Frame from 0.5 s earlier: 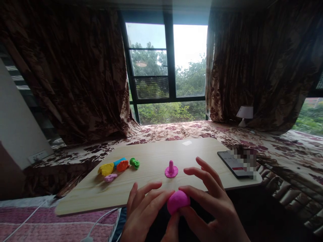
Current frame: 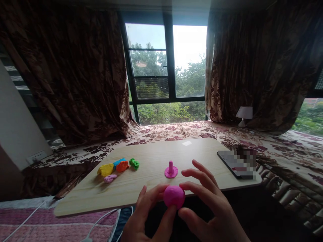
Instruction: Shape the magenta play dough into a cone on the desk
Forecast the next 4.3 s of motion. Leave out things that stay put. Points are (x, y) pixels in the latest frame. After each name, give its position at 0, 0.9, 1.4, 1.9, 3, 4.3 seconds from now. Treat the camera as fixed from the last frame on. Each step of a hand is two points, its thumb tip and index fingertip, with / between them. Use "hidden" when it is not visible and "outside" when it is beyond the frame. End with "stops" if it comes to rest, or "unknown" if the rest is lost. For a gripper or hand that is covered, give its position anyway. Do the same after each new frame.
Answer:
magenta play dough lump: (178, 202) (177, 202) (177, 199) (179, 202) (177, 202) (171, 195)
right hand: (183, 212)/(183, 188) (189, 203)/(182, 195) (188, 204)/(181, 188) (190, 200)/(182, 192) (186, 204)/(179, 191) (179, 206)/(176, 186)

